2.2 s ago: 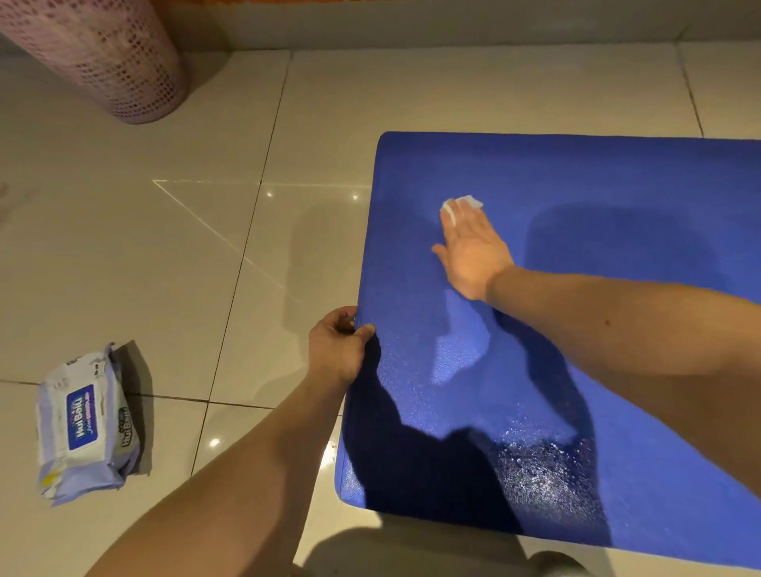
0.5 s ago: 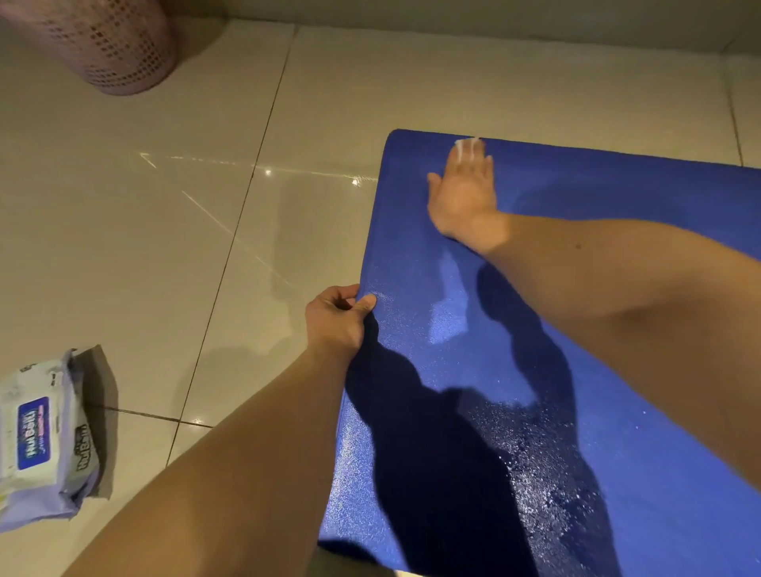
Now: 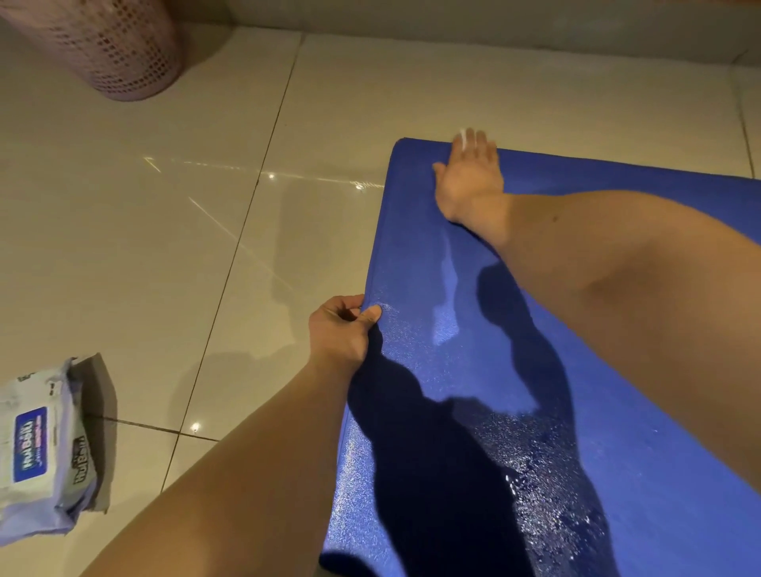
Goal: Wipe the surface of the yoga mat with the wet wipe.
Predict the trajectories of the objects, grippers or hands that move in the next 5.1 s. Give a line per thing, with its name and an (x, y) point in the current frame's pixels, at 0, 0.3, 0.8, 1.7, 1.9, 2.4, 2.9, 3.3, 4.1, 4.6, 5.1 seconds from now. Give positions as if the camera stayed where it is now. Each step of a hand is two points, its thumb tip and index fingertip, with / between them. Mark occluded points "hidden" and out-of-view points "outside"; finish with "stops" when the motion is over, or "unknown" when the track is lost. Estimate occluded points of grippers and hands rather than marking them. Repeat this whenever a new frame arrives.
white wet wipe: (468, 139) (393, 152) (428, 171) (494, 191) (477, 205) (535, 173) (561, 158) (453, 181) (531, 199) (491, 245) (460, 313)
left hand: (377, 305)/(365, 303) (377, 305)/(366, 303) (377, 305)/(366, 303) (376, 306)/(365, 302) (378, 305)/(367, 303) (377, 306)/(368, 305) (376, 307)/(367, 305) (377, 308)/(367, 303) (378, 312)/(362, 305) (403, 359)/(377, 328) (407, 383)/(373, 344)
right hand: (439, 165)/(465, 134) (370, 185)/(385, 153) (395, 207)/(417, 179) (471, 232)/(492, 195) (442, 245)/(477, 210) (493, 196)/(529, 171) (523, 181)/(559, 154) (442, 221)/(455, 181) (505, 236)/(531, 198) (477, 288)/(491, 243) (451, 360)/(459, 309)

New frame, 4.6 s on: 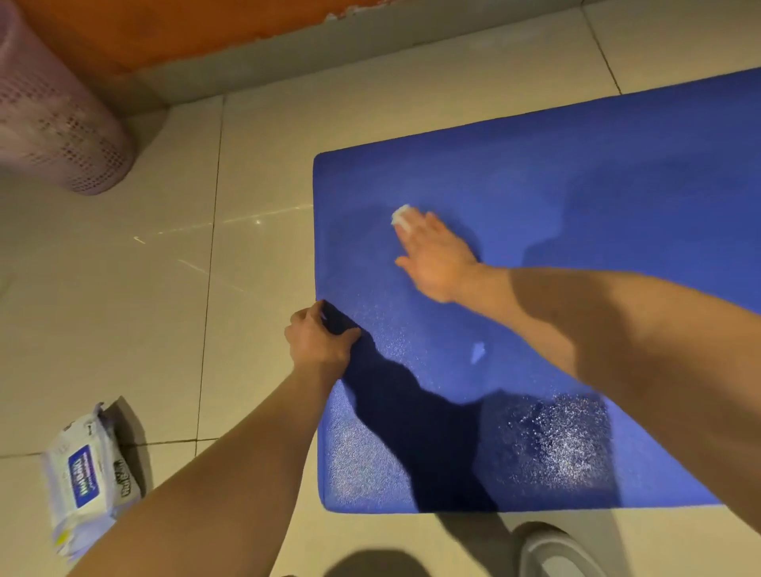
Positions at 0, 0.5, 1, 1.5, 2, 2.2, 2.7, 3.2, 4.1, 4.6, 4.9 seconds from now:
white wet wipe: (403, 217) (390, 278) (389, 329) (399, 340) (434, 322) (394, 388) (406, 411) (452, 381) (452, 437) (434, 479) (486, 386)
left hand: (357, 329)/(331, 312) (363, 347)/(330, 324) (378, 374)/(332, 342) (379, 402)/(332, 361) (379, 409)/(335, 372) (378, 419)/(334, 381) (380, 441)/(338, 399) (380, 452)/(341, 410) (378, 462)/(342, 417) stops
right hand: (402, 255)/(404, 215) (393, 318)/(389, 275) (393, 379)/(389, 332) (399, 395)/(402, 343) (427, 374)/(434, 326) (409, 443)/(397, 393) (409, 469)/(410, 412) (434, 439)/(450, 385) (466, 486)/(460, 432) (461, 527)/(443, 475) (467, 443)/(484, 388)

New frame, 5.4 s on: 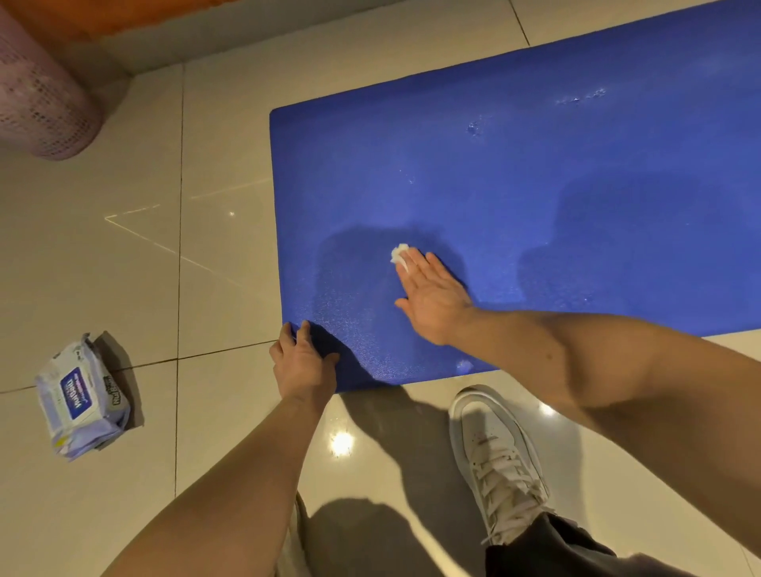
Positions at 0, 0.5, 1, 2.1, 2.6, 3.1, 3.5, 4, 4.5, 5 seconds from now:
white wet wipe: (401, 256) (387, 254) (389, 313) (446, 281) (459, 295) (450, 338) (488, 257) (458, 255) (433, 249) (417, 257)
left hand: (330, 353)/(299, 321) (332, 355)/(301, 324) (347, 353)/(326, 330) (435, 294)/(440, 280) (403, 344)/(380, 327) (403, 364)/(371, 331) (401, 360)/(371, 329) (403, 355)/(372, 330) (400, 318)/(366, 284) (403, 317)/(370, 284)
right hand: (398, 294)/(403, 254) (398, 295)/(392, 256) (398, 342)/(382, 313) (437, 260)/(438, 268) (474, 297)/(457, 296) (449, 390)/(429, 348) (475, 302)/(483, 259) (462, 299)/(461, 257) (442, 288)/(436, 249) (425, 296)/(415, 257)

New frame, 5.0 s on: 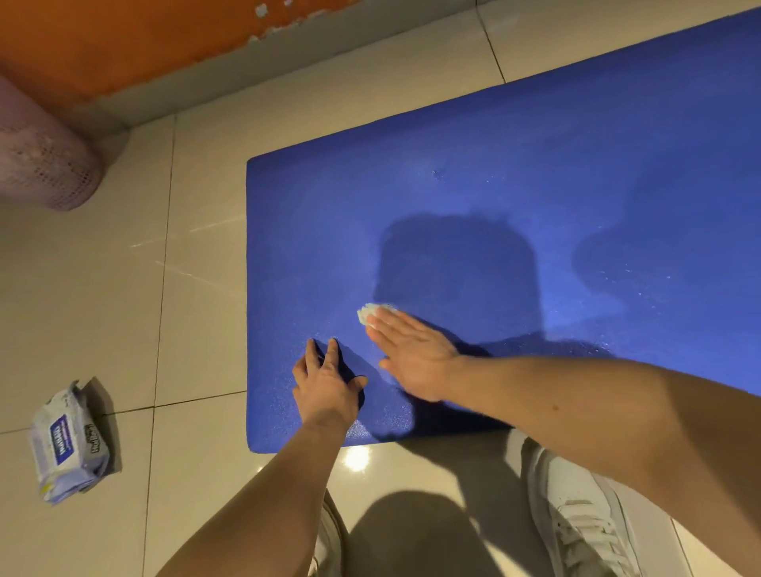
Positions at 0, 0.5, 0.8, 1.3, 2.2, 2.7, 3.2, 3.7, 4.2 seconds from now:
white wet wipe: (372, 314) (363, 324) (426, 248) (417, 254) (393, 239) (420, 210) (360, 252) (421, 256) (437, 274)
left hand: (360, 374)/(329, 338) (362, 373)/(329, 338) (359, 373)/(329, 337) (340, 342)/(319, 324) (343, 324)/(317, 294) (342, 325)/(318, 295) (343, 324)/(317, 294) (354, 321)/(333, 303) (432, 274)/(438, 287)
right hand: (380, 354)/(370, 314) (372, 374)/(366, 330) (411, 291)/(425, 252) (413, 300)/(420, 258) (370, 282)/(386, 244) (401, 251)/(419, 213) (359, 297)/(356, 257) (436, 274)/(419, 255) (409, 234)/(415, 285)

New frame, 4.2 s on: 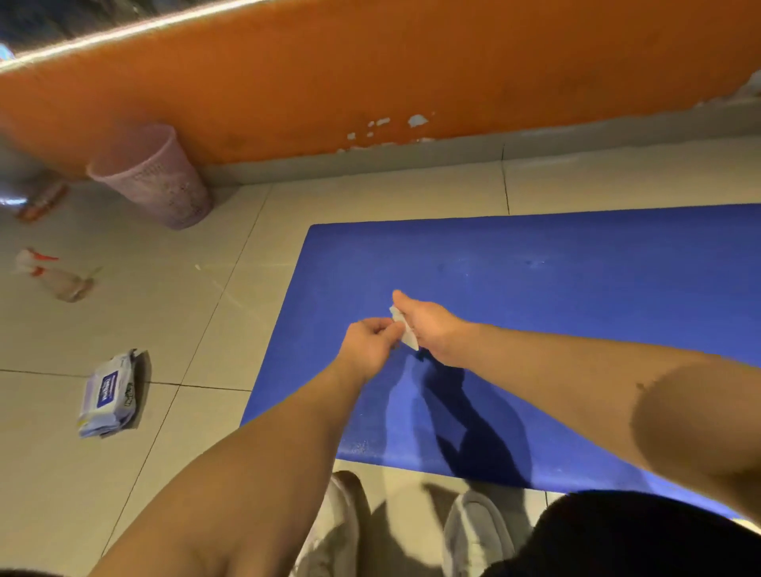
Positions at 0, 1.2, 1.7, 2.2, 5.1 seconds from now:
white wet wipe: (404, 327) (345, 314) (363, 316) (394, 310) (386, 260)
left hand: (400, 326)/(404, 337) (342, 311)/(346, 332) (376, 328)/(363, 314) (395, 323)/(394, 308) (391, 271)/(385, 265)
right hand: (391, 296)/(389, 331) (440, 330)/(443, 310) (445, 340)/(448, 313) (450, 345)/(453, 325) (460, 309)/(468, 284)

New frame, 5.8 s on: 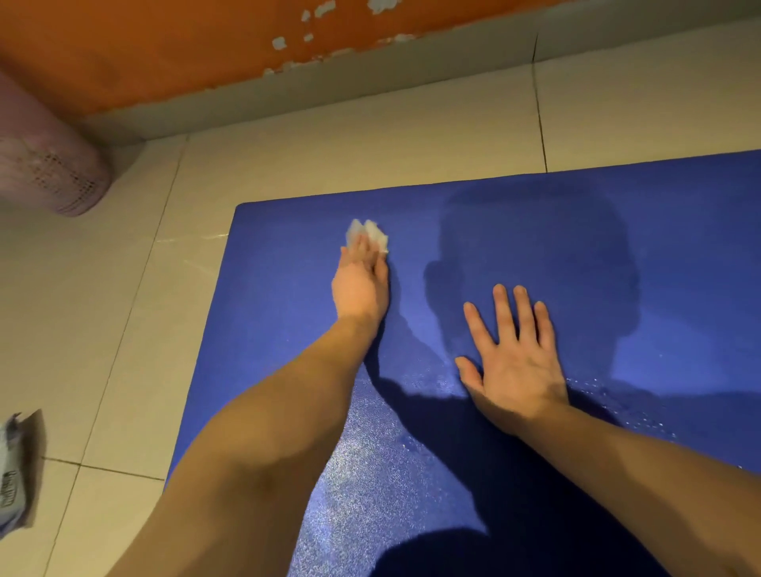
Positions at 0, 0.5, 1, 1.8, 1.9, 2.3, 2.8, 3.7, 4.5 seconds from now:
white wet wipe: (367, 237) (342, 213) (344, 203) (434, 193) (442, 200) (370, 229) (351, 267) (434, 319) (428, 363)
left hand: (378, 254)/(371, 235) (354, 224)/(346, 217) (347, 212)/(335, 211) (437, 207)/(428, 188) (442, 216)/(439, 193) (376, 243)/(369, 229) (350, 286)/(349, 272) (447, 345)/(440, 320) (429, 388)/(430, 350)
right hand: (465, 353)/(478, 303) (464, 356)/(477, 306) (462, 353)/(474, 304) (461, 351)/(474, 301) (462, 352)/(475, 302) (463, 354)/(475, 303) (464, 352)/(476, 300) (498, 360)/(499, 311) (532, 396)/(527, 341)

